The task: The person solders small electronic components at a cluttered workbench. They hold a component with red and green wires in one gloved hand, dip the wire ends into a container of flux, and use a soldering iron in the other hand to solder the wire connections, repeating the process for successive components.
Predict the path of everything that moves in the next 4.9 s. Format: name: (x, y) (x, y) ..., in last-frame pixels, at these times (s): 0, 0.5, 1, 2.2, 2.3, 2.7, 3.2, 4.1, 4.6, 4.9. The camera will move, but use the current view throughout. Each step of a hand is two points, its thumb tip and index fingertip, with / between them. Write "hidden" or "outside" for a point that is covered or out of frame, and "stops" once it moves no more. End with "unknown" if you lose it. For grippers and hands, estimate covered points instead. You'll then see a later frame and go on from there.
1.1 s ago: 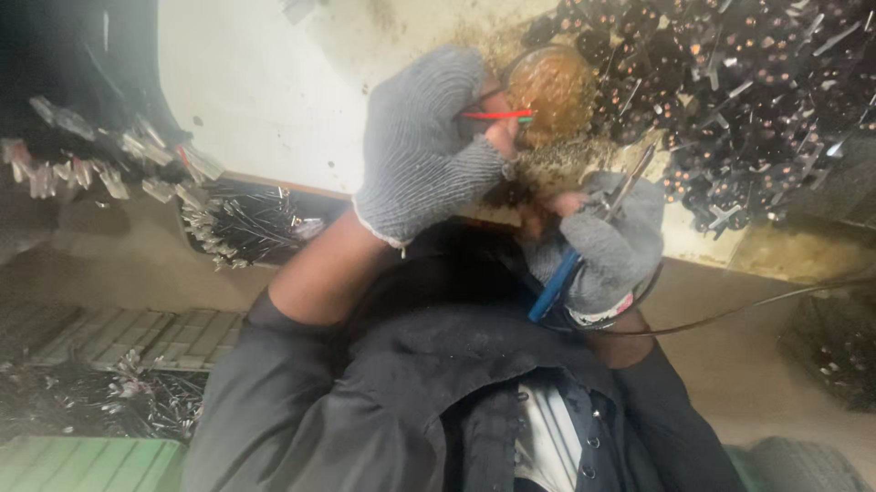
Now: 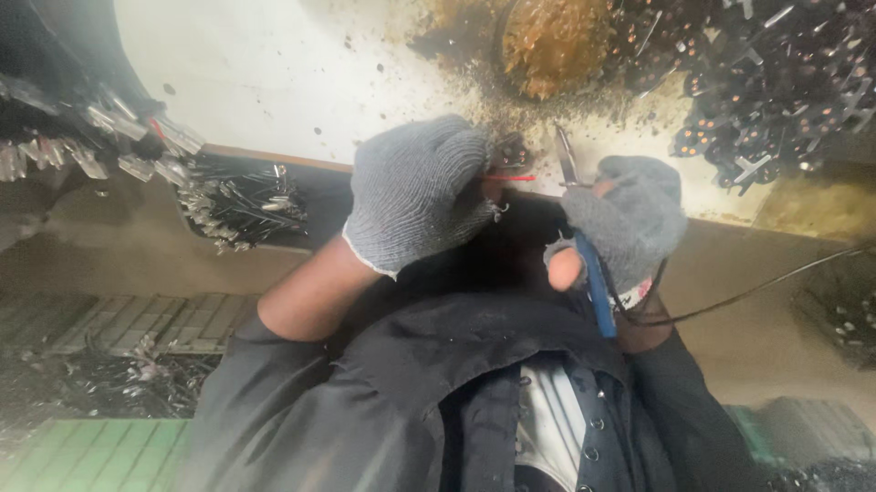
blue-handled soldering iron: (586, 246) (577, 256) (557, 251) (593, 252) (610, 256) (629, 196) (630, 190) (637, 196) (642, 230) (673, 219)
cable with red and green wires: (501, 179) (508, 184) (514, 184) (514, 180) (517, 180) (519, 181) (515, 181) (512, 213) (528, 203) (519, 182)
small black round component: (512, 150) (512, 150) (512, 150) (512, 150) (512, 150) (512, 150) (512, 150) (535, 220) (540, 204) (544, 194)
left hand: (490, 185)/(473, 169) (491, 187)/(484, 171) (493, 193)/(490, 166) (497, 186)/(488, 168) (498, 182)/(488, 168) (501, 195)/(490, 170) (506, 192)/(493, 167) (500, 208)/(509, 207) (513, 215)/(521, 186) (514, 199)/(512, 180)
right hand: (543, 242)/(570, 193) (550, 233)/(561, 218) (537, 234)/(542, 234) (573, 226)/(587, 206) (572, 247)/(580, 213) (547, 189)/(555, 168) (535, 184)/(544, 173) (544, 199)/(549, 195) (539, 196)/(546, 192) (555, 199)/(577, 173)

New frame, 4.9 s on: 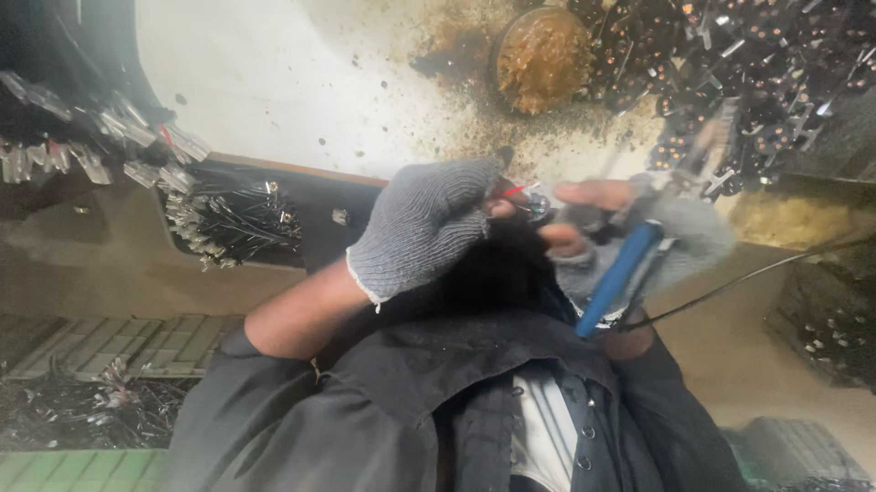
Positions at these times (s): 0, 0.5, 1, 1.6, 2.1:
blue-handled soldering iron: (650, 230) (616, 218) (628, 238) (633, 231) (637, 214)
cable with red and green wires: (511, 194) (516, 216) (516, 232) (498, 207) (466, 54)
small black round component: (534, 204) hidden hidden hidden outside
left hand: (506, 209)/(504, 192) (487, 240)/(495, 229) (503, 235)/(516, 220) (499, 205)/(480, 201) (490, 77)/(466, 71)
right hand: (543, 212)/(562, 188) (525, 221)/(534, 216) (523, 240)/(537, 230) (541, 221)/(552, 214) (545, 207)/(557, 196)

